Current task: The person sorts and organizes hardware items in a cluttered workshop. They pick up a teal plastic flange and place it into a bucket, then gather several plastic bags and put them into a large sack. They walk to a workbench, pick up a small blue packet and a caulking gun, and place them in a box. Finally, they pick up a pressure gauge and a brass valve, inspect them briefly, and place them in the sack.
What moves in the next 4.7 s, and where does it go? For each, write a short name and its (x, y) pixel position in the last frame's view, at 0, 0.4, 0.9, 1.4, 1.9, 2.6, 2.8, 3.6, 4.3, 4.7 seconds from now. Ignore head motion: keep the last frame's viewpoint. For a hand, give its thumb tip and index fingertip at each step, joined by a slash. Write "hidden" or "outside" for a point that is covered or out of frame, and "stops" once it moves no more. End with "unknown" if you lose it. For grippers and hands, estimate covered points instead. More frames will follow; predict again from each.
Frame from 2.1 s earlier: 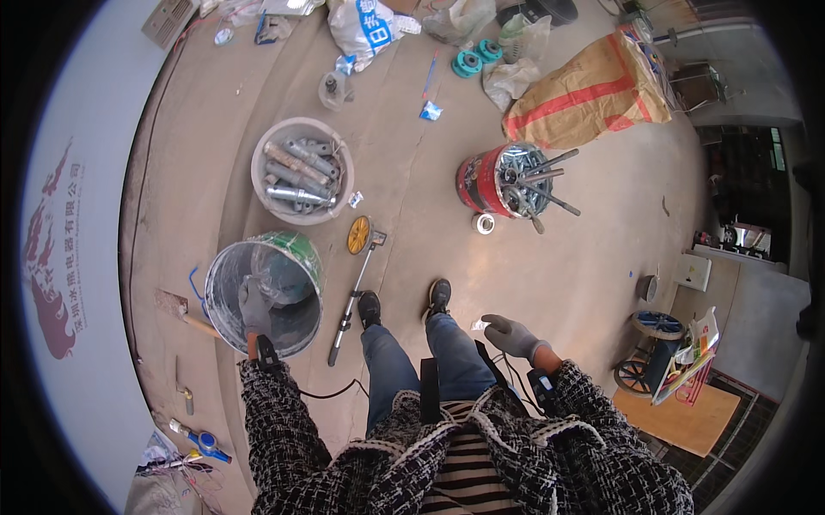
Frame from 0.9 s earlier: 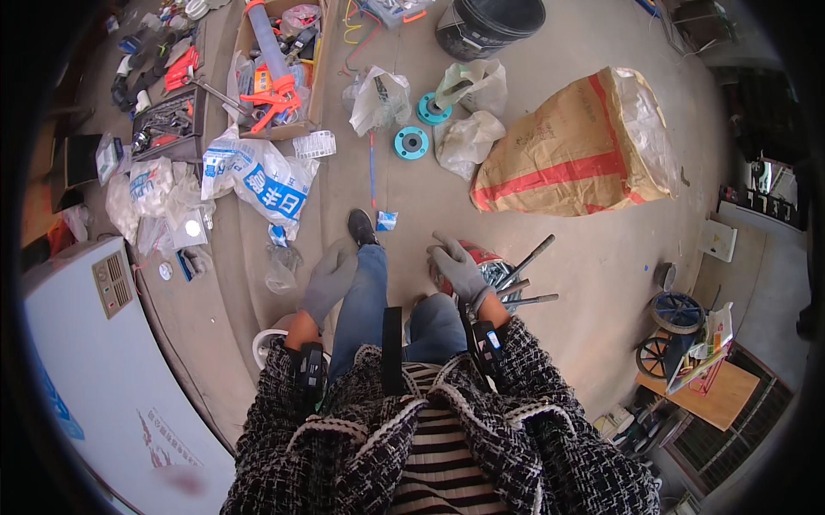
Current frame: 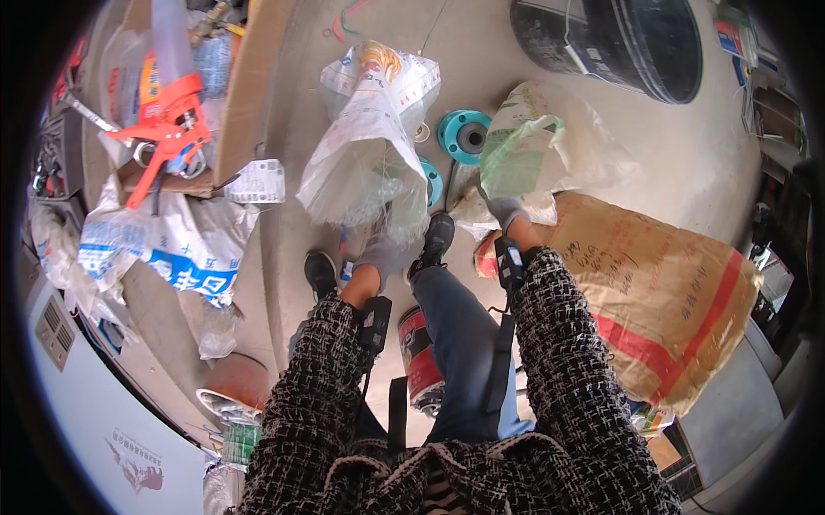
teal flanged pipe joint: (428, 184) (428, 184) (434, 181) (343, 251) (212, 415) (286, 506) (294, 513) (310, 502) (265, 487) (228, 437)
teal flanged pipe joint: (465, 136) (466, 138) (467, 140) (481, 238) (433, 496) hidden hidden hidden hidden (340, 478)
left hand: (406, 243)/(388, 223) (403, 224)/(390, 206) (393, 217)/(384, 197) (336, 260)/(331, 228) (210, 404)/(195, 374) (286, 495)/(289, 499) (300, 504)/(300, 506) (316, 502)/(308, 492) (273, 488)/(269, 482) (229, 440)/(227, 433)
right hand: (478, 183)/(490, 163) (498, 172)/(506, 158) (498, 171)/(502, 159) (502, 239)/(507, 218) (414, 486)/(418, 457) unknown

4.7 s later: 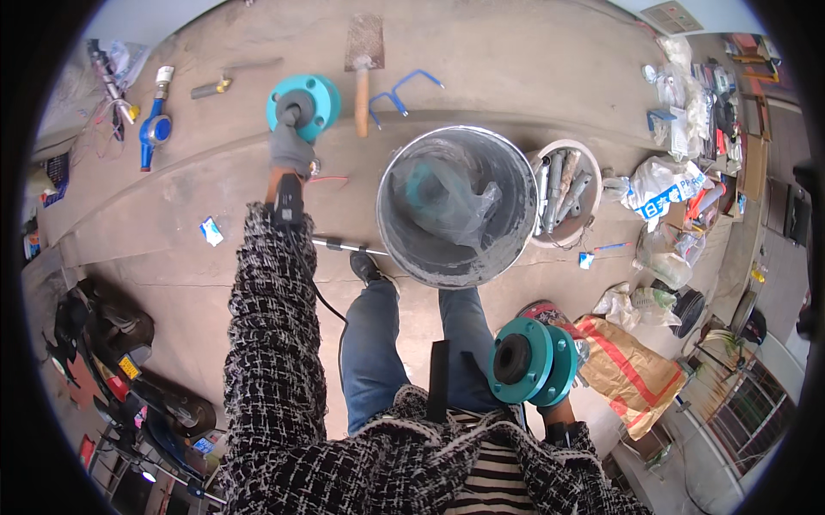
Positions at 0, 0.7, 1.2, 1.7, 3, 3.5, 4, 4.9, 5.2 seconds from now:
teal flanged pipe joint: (303, 108) (311, 86) (311, 86) (311, 86) (311, 86) (311, 86) (311, 86) (304, 188) (367, 288)
teal flanged pipe joint: (532, 362) (522, 320) (487, 251) (448, 234) (425, 200) (434, 189) stops
left hand: (290, 109)/(294, 106) (465, 220)/(442, 174) (425, 214)/(436, 206) (419, 193)/(425, 195) (434, 231)/(433, 224) (397, 211)/(396, 196) (319, 92)/(275, 66) (286, 197)/(291, 186) (353, 309)/(341, 275)
right hand: (518, 370)/(528, 352) (507, 336)/(505, 300) (491, 264)/(491, 229) (455, 232)/(461, 216) (428, 224)/(436, 201) (445, 211)/(460, 192) (463, 269)/(467, 247) (431, 284)/(430, 256) (413, 317)/(412, 255)

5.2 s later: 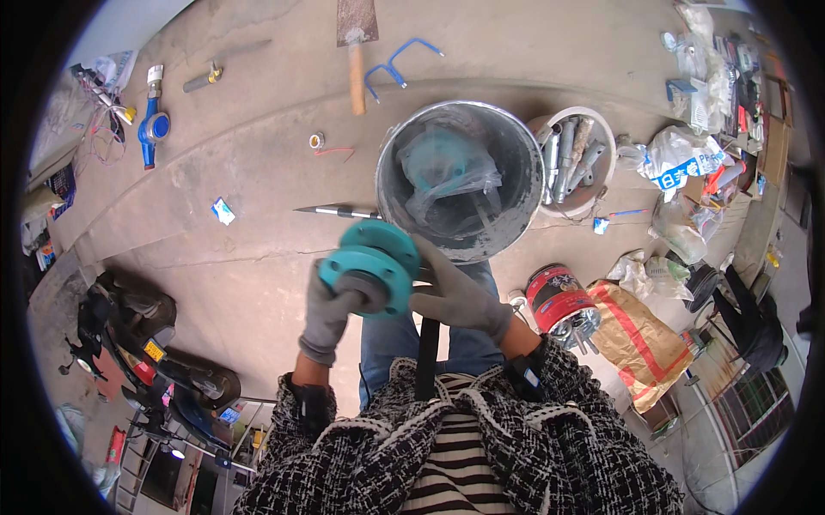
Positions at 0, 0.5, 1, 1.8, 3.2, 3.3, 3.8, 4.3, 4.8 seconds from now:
teal flanged pipe joint: (370, 269) (465, 222) (441, 186) (432, 199) stops
small valve with red handle: (317, 142) (317, 142) (317, 142) (317, 142) (317, 142) (317, 142) (317, 142) (317, 142) (325, 162)
clear plastic liner bag: (449, 171) (449, 171) (440, 159) (438, 157) (434, 178) (435, 177) (446, 185) stops
left hand: (357, 292)/(345, 257) (460, 226)/(442, 203) (439, 181)/(416, 169) (405, 221)/(391, 182) (427, 254)/(419, 234) (429, 255)/(419, 233) (370, 230)/(368, 216) (360, 164)/(348, 147) (313, 175)/(316, 165)
right hand: (413, 299)/(413, 236) (486, 217)/(497, 193) (463, 175)/(459, 167) (455, 186)/(455, 148) (442, 213)/(457, 171) (445, 216)/(460, 174) (465, 230)/(468, 201) (496, 234)/(499, 206) (489, 261)/(493, 234)

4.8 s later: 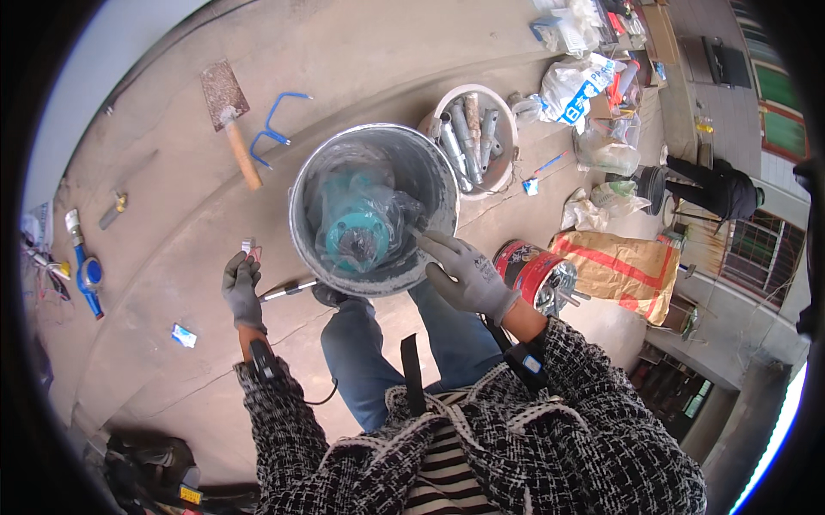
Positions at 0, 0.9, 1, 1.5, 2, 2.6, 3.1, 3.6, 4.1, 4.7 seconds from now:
small valve with red handle: (249, 247) (534, 181) (522, 155) (438, 149) (369, 169) hidden hidden hidden hidden hidden
small clear bag of metal parts: (526, 108) (526, 108) (526, 108) (526, 108) (526, 108) (526, 108) (525, 112) (584, 107) (656, 162) (675, 206)
left hand: (242, 264)/(242, 254) (520, 195)/(515, 177) (518, 170)/(514, 158) (449, 167)/(439, 143) (366, 169)/(358, 155) (438, 187)/(432, 176) (502, 186)/(489, 177) (566, 152)/(552, 140) (619, 180)/(615, 149) (646, 198)/(642, 198)
right hand: (433, 267)/(424, 241) (564, 302)/(562, 284) (572, 299)/(572, 283) (576, 289)/(573, 276) (578, 274)/(574, 258) (536, 160)/(538, 158) (521, 122)/(517, 124) (576, 127)/(572, 125) (632, 190)/(632, 180) (655, 235)/(651, 208)

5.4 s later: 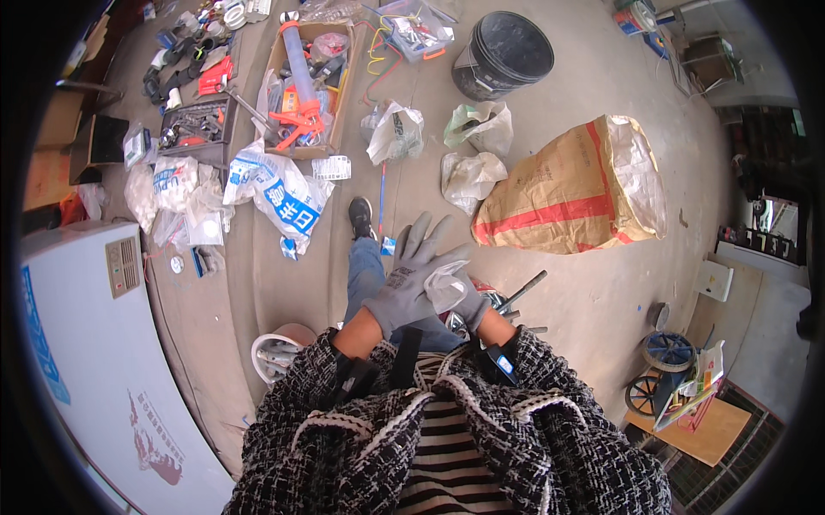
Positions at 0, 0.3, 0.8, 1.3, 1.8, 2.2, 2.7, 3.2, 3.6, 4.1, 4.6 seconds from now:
small clear bag of metal parts: (447, 288) (470, 202) (514, 162) (531, 215) (517, 242) (503, 248) (517, 200) (466, 206) (467, 192) (458, 195) (476, 188)
left hand: (457, 288)/(468, 250) (416, 177)/(417, 147) (441, 152)/(438, 134) (482, 170)/(479, 156) (493, 185)/(498, 165) (465, 180)/(471, 178) (465, 181)/(472, 188) (457, 189)/(455, 193) (454, 183)/(458, 186) stops
right hand: (422, 281)/(415, 277) (459, 212)/(451, 212) (496, 163)/(492, 176) (516, 217)/(515, 221) (508, 240)/(506, 240) (495, 244)/(490, 246) (507, 192)/(499, 196) (453, 211)/(453, 204) (449, 193)/(448, 188) (438, 191)/(437, 192) (462, 191)/(458, 192)

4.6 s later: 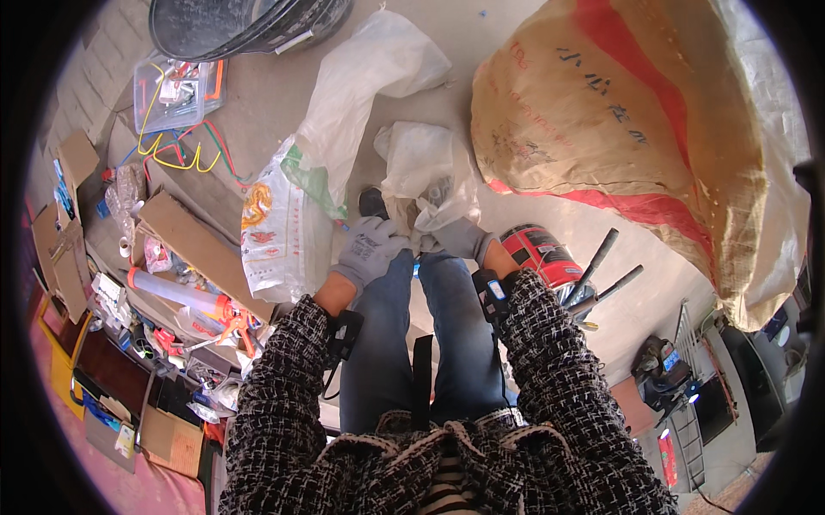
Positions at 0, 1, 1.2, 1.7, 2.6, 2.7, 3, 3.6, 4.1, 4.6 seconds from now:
small off-white woven bag: (420, 165) (423, 170) (422, 169) (483, 402) hidden (802, 215) (707, 253) (695, 263) (657, 194) (683, 227)
large brown sack with red stripes: (632, 135) (632, 135) (632, 135) (632, 135) (632, 135) (632, 135) (632, 135) (632, 135) (646, 172) (638, 170)
left hand: (394, 250)/(403, 246) (391, 236)/(399, 228) (395, 238)/(402, 230) (381, 452)/(400, 441) (808, 213)/(803, 214) (793, 217)/(788, 221) (688, 250)/(680, 251) (651, 279)/(644, 276) (620, 218)/(611, 207) (698, 119)/(729, 81)
right hand: (419, 234)/(418, 229) (452, 196)/(467, 182) (459, 198)/(467, 198) (554, 419)/(549, 411) (800, 235)/(785, 235) (788, 235)/(772, 236) (703, 262)/(690, 253) (679, 269)/(674, 261) (664, 265)/(674, 243) (661, 262)/(665, 241)

